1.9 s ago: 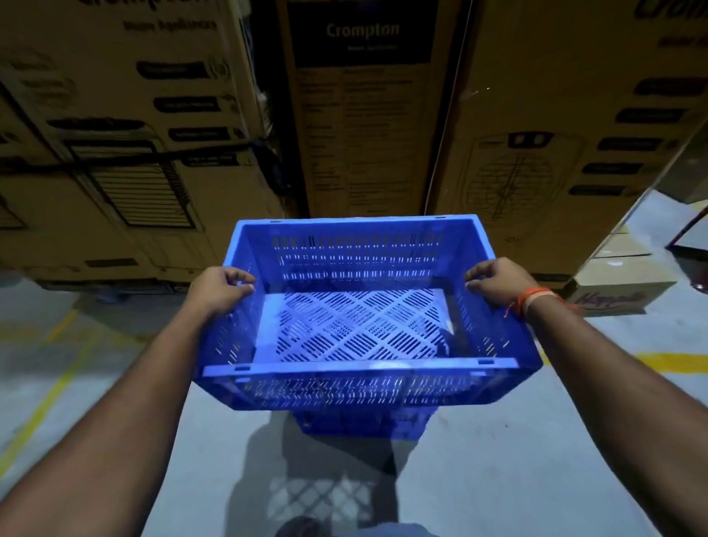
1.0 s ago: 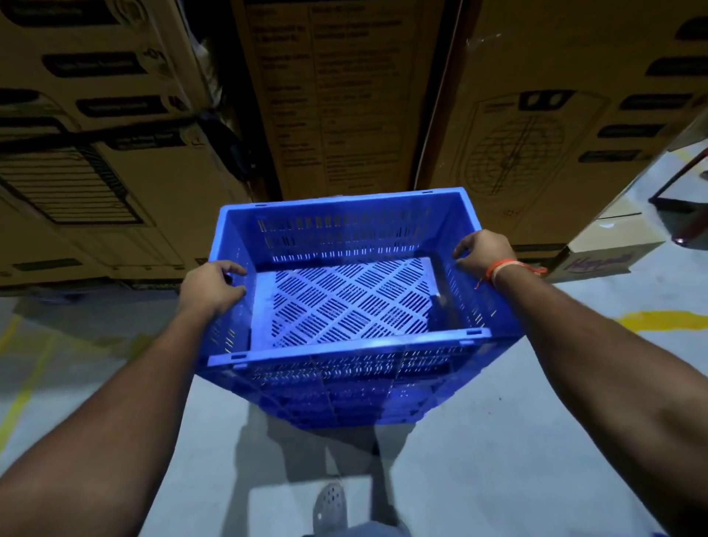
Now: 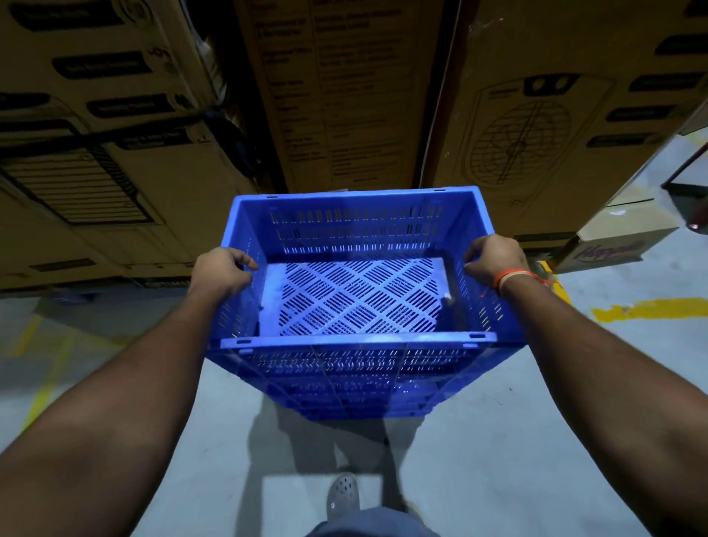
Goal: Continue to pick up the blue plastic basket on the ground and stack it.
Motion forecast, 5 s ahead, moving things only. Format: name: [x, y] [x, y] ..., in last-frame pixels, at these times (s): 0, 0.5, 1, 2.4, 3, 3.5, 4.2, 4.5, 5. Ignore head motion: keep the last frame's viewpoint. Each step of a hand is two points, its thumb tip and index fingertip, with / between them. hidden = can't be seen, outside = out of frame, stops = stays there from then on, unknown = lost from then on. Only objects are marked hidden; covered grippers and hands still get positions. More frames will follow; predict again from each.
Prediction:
blue perforated plastic basket: [361, 283] [373, 286] [364, 284] [363, 289] [329, 251] stops
left hand: [246, 276]/[253, 272] [253, 277]/[257, 271] [249, 277]/[256, 271] [274, 264]/[259, 244] [597, 317]/[610, 300] outside outside outside outside
right hand: [470, 268]/[468, 265] [473, 265]/[469, 262] [469, 266]/[468, 265] [482, 277]/[485, 253] outside outside outside outside outside

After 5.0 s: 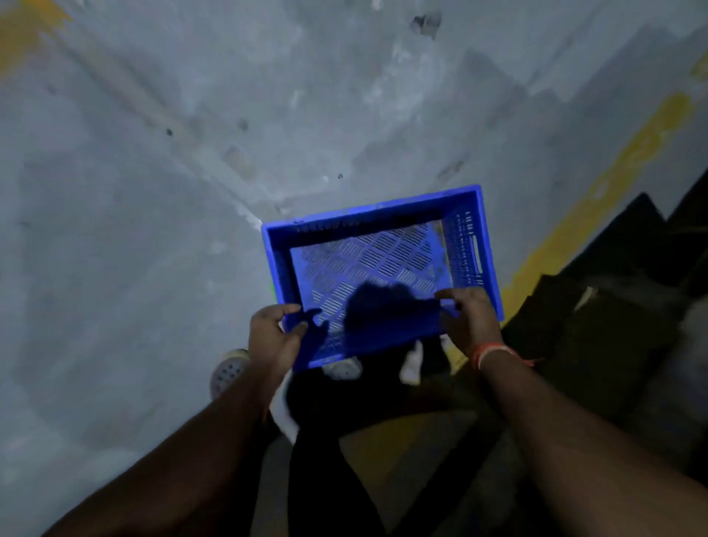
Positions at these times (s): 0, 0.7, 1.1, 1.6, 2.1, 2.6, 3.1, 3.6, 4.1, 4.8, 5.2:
blue perforated plastic basket: [379, 277] [375, 280] [347, 290] [196, 392] hidden hidden hidden hidden hidden hidden hidden
left hand: [306, 328]/[302, 314] [293, 294]/[297, 283] [230, 293]/[233, 282] outside unknown
right hand: [446, 318]/[439, 300] [462, 269]/[458, 266] [459, 284]/[451, 277] [539, 313]/[510, 277] unknown

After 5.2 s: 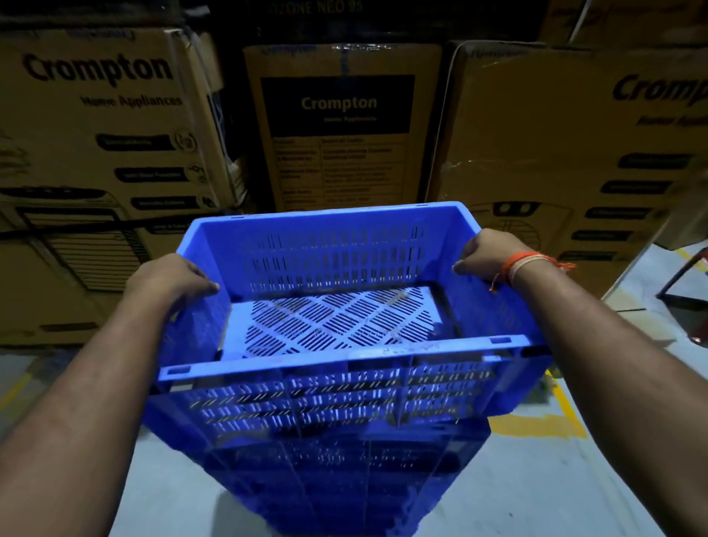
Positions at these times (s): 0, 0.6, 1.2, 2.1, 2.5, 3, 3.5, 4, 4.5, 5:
blue perforated plastic basket: [341, 327] [346, 326] [338, 327] [334, 317] [324, 316] [330, 319] [331, 320] [326, 318] stops
left hand: [217, 288]/[205, 292] [219, 292]/[205, 297] [206, 300]/[197, 291] [187, 293]/[188, 287] [190, 292]/[185, 286] [185, 286]/[185, 277] [200, 296]/[197, 285] [194, 288]/[201, 280] stops
right hand: [457, 268]/[466, 273] [462, 279]/[471, 273] [468, 277]/[478, 272] [452, 269]/[464, 264] [442, 274]/[456, 266] [444, 283]/[458, 275] [448, 285]/[442, 279] [453, 285]/[446, 281] [451, 285]/[442, 281] [456, 283]/[444, 278]

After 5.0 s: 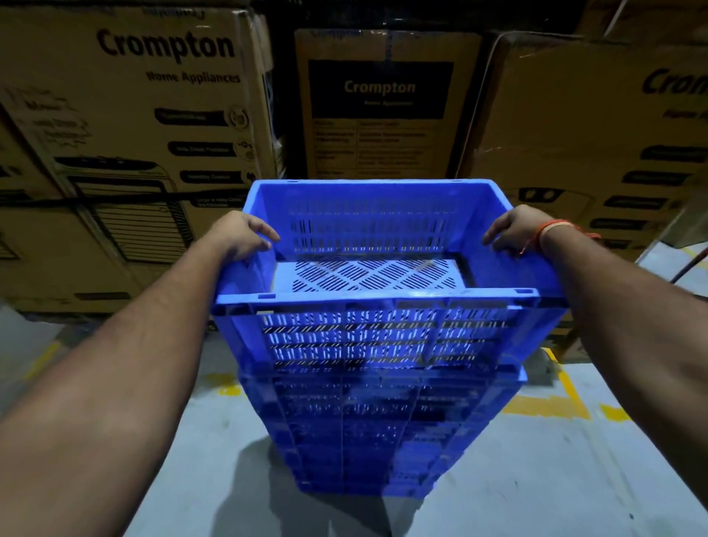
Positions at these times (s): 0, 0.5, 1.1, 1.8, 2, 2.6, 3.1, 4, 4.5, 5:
blue perforated plastic basket: [382, 277] [381, 278] [373, 276] [373, 283] [373, 286] [387, 283] [394, 289] [389, 285] stops
right hand: [501, 250]/[490, 246] [504, 252]/[491, 248] [502, 249]/[491, 247] [507, 258]/[496, 255] [511, 264]/[500, 260] [509, 253]/[498, 251] [517, 266]/[505, 264] stops

